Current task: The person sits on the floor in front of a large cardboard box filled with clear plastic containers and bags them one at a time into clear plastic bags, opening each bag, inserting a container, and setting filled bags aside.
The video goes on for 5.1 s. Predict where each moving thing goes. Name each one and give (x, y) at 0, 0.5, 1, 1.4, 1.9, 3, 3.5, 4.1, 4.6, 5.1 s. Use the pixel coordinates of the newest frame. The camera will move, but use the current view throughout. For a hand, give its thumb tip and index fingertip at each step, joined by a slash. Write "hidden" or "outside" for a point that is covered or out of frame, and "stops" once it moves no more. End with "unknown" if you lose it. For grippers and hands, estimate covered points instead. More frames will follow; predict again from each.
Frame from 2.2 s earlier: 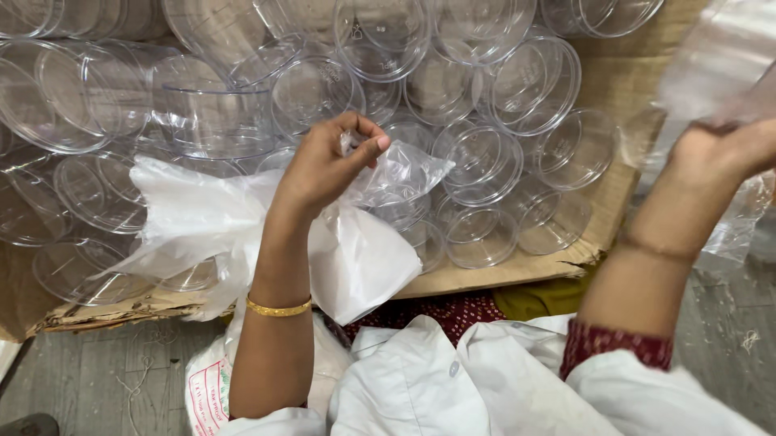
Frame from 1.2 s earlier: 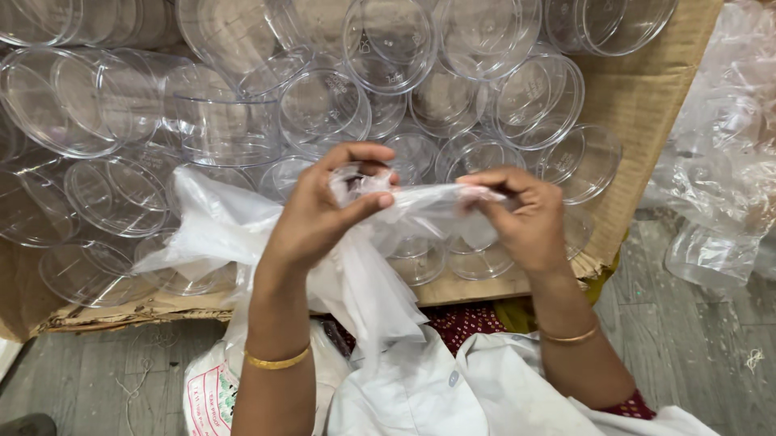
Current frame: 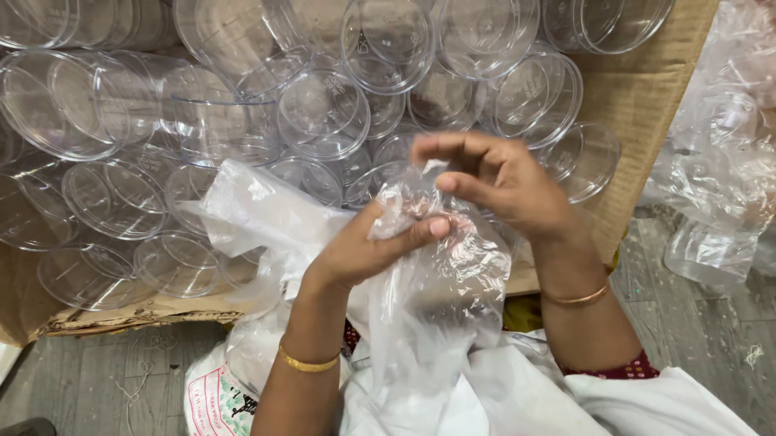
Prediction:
bundle of plastic bags: (273, 230) (239, 236) (241, 226) (304, 244) (303, 187) (295, 243) (268, 230) (340, 237) stops
clear plastic bag: (436, 279) (390, 273) (325, 276) (322, 173) (357, 30) (309, 126) (457, 260) (726, 33) hidden hidden
clear round plastic container: (388, 45) (388, 45) (388, 45) (388, 45) (388, 45) (345, 131) (490, 299) (726, 39) hidden hidden
left hand: (436, 227)/(447, 209) (391, 173)/(399, 148) (351, 183)/(373, 197) (314, 135)/(326, 149) (353, 25)/(339, 11) (305, 101)/(299, 77) (424, 106)/(414, 81) (349, 105)/(361, 85) (352, 113)/(365, 87) (373, 130)/(359, 130)
right hand: (450, 180)/(438, 167) (437, 190)/(437, 177) (483, 172)/(457, 196) (509, 119)/(480, 164) (436, 104)/(433, 100) (422, 94)/(395, 89) (509, 157)/(432, 175) (748, 41)/(719, 39) (403, 179)/(403, 164) (456, 142)/(441, 133)

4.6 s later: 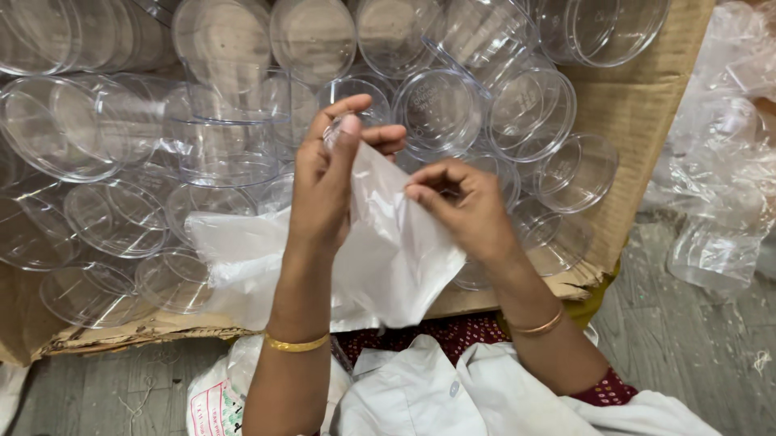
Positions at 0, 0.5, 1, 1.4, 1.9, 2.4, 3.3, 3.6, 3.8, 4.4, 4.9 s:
bundle of plastic bags: (352, 248) (351, 248) (356, 247) (354, 254) (315, 253) (277, 229) (216, 247) (218, 243) (224, 225) (286, 263) (297, 258)
clear plastic bag: hidden hidden hidden hidden (391, 242) (425, 211) (373, 219) (365, 226) (375, 264) (722, 99) hidden
clear round plastic container: (439, 111) (439, 111) (439, 111) (439, 111) (439, 111) (439, 111) (368, 140) (381, 152) (411, 227) (726, 103) hidden
clear plastic bag: hidden hidden hidden hidden hidden hidden hidden hidden hidden (342, 310) (343, 281)
left hand: (358, 126)/(369, 101) (378, 143)/(364, 142) (395, 143)/(393, 147) (407, 149)/(403, 165) (334, 143)/(348, 177) (402, 106)/(400, 79) (311, 95)/(324, 100) (319, 89)/(319, 111) (373, 94)/(365, 112) (389, 152)/(380, 150) (436, 211)/(438, 184)
right hand: (409, 189)/(408, 174) (461, 153)/(445, 143) (433, 164)/(434, 155) (422, 174)/(420, 161) (464, 192)/(451, 218) (504, 119)/(495, 98) (428, 100)/(421, 98) (427, 107)/(416, 103) (415, 157)/(391, 162) outside/(754, 66) (719, 44)/(739, 34)

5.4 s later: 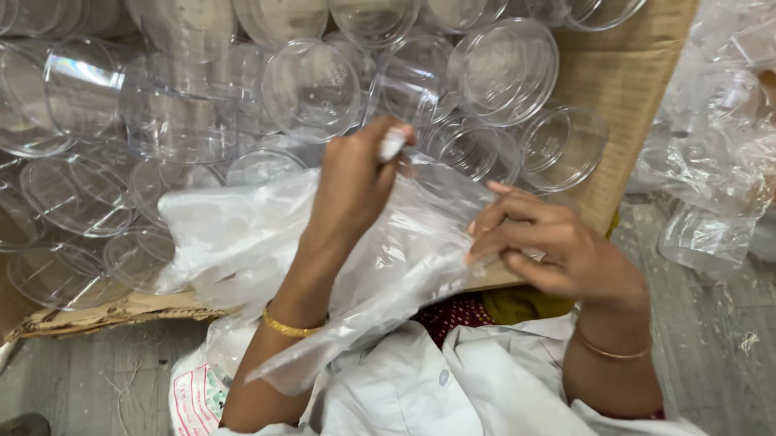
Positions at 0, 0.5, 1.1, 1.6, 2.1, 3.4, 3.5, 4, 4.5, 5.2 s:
bundle of plastic bags: (261, 236) (273, 246) (244, 226) (255, 249) (293, 205) (310, 258) (309, 259) (313, 257) (310, 254) (270, 239)
clear plastic bag: (394, 272) (410, 272) (386, 270) (384, 211) (461, 223) (716, 17) (720, 4) hidden hidden hidden
clear round plastic container: (410, 94) (410, 94) (410, 94) (386, 122) (489, 154) (709, 23) (716, 8) hidden hidden hidden
left hand: (404, 148)/(412, 134) (428, 176)/(428, 159) (317, 126)/(326, 165) (355, 100)/(341, 72) (445, 103)/(454, 94) (421, 170)/(405, 139) (419, 177)/(411, 146) (406, 159)/(416, 145) (407, 152)/(408, 149) (404, 157)/(413, 166)
right hand: (487, 247)/(466, 242) (456, 186)/(450, 173) (507, 167)/(472, 200) (443, 115)/(444, 112) (521, 139)/(530, 129) (724, 15)/(704, 13) outside (421, 175)/(425, 133) (431, 167)/(426, 155) (448, 161)/(441, 163)

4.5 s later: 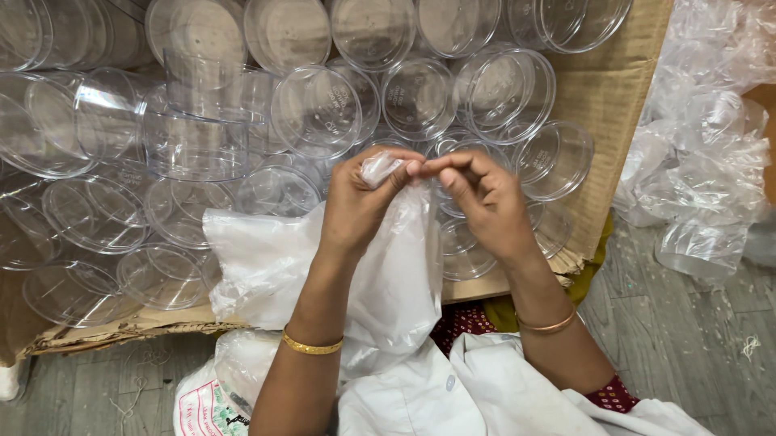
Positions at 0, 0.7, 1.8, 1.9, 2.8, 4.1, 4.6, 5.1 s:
bundle of plastic bags: (327, 266) (289, 252) (309, 216) (307, 218) (265, 218) (228, 250) (235, 251) (240, 259)
clear plastic bag: hidden (410, 259) (472, 193) (463, 196) (704, 114) hidden hidden hidden
clear round plastic container: (508, 96) (508, 96) (502, 128) (492, 132) (686, 126) hidden hidden hidden
clear plastic bag: hidden hidden hidden hidden (390, 286) (351, 269) (347, 282) (353, 277)
left hand: (418, 166)/(419, 163) (415, 171)/(423, 179) (445, 97)/(462, 98) (434, 99)/(451, 104) (406, 137)/(406, 139) (348, 113)/(362, 127) (367, 149)/(370, 140) (354, 154)/(359, 153)
right hand: (440, 179)/(435, 168) (456, 173)/(450, 176) (565, 110)/(564, 105) (537, 125)/(536, 118) (731, 148)/(711, 115) (422, 182)/(413, 144) (387, 173)/(381, 155) (381, 169)/(375, 159)

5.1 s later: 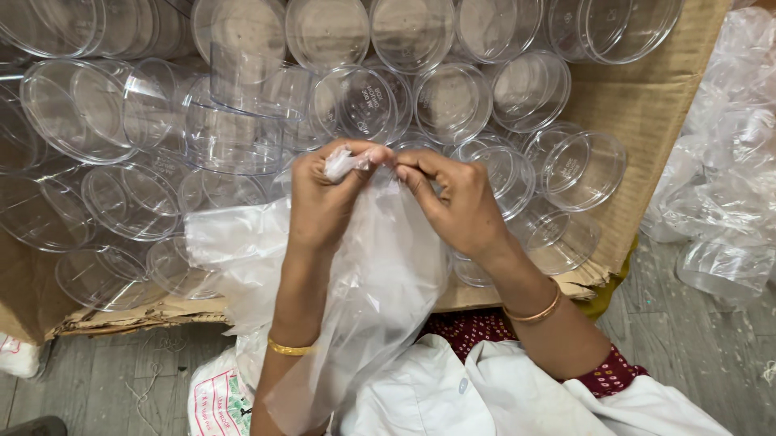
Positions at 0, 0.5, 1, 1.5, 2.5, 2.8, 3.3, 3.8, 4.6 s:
bundle of plastic bags: (261, 254) (292, 249) (260, 246) (341, 285) (272, 247) (321, 236) (326, 245) (323, 249) (324, 257)
clear plastic bag: (370, 279) (377, 248) (375, 189) (375, 190) (462, 268) (706, 88) (749, 31) hidden hidden
clear round plastic container: (354, 110) (354, 110) (354, 110) (404, 176) (491, 310) (708, 90) hidden hidden hidden
clear round plastic container: (234, 140) (234, 140) (234, 140) (234, 140) (234, 140) (230, 124) (239, 122) (237, 124) (246, 125)
left hand: (378, 156)/(382, 155) (294, 113)/(311, 138) (321, 122)/(324, 67) (352, 158)/(364, 110) (372, 102)/(365, 97) (302, 117)/(274, 78) (281, 158)/(251, 117) (276, 175)/(247, 113) (292, 178)/(256, 143)
right hand: (403, 172)/(398, 161) (478, 155)/(459, 166) (412, 92)/(398, 78) (477, 134)/(463, 109) (466, 244)/(409, 201) (748, 108)/(718, 49) outside/(721, 1) (639, 116)/(705, 73) (641, 109)/(721, 63)

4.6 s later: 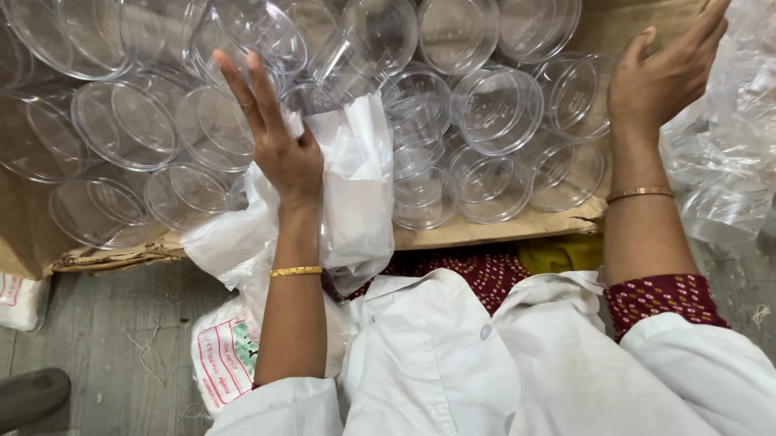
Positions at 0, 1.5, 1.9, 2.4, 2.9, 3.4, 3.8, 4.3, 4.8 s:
bundle of plastic bags: (327, 200) (298, 284) (263, 219) (323, 221) (314, 241) (323, 234) (358, 238) (383, 246) (382, 261)
clear round plastic container: (246, 48) (243, 57) (249, 57) (311, 95) (311, 95) (311, 95) (347, 100) (389, 106) (406, 121)
clear round plastic lid: hidden (471, 55) (495, 68) (479, 55) outside outside outside (447, 80) (460, 115)
left hand: (293, 120)/(257, 68) (288, 193)/(289, 172) (203, 100)/(122, 36) (281, 112)/(237, 84) (288, 149)/(255, 111) (294, 152)/(267, 114) (316, 140)/(295, 102) (367, 150)/(351, 107) (400, 171)/(378, 123)
right hand: (649, 48)/outside (516, 84)/(510, 55) (529, 93)/(520, 70) (506, 63)/(487, 39) outside outside (454, 4)/outside (489, 43)/(461, 28) (471, 67)/(440, 55)

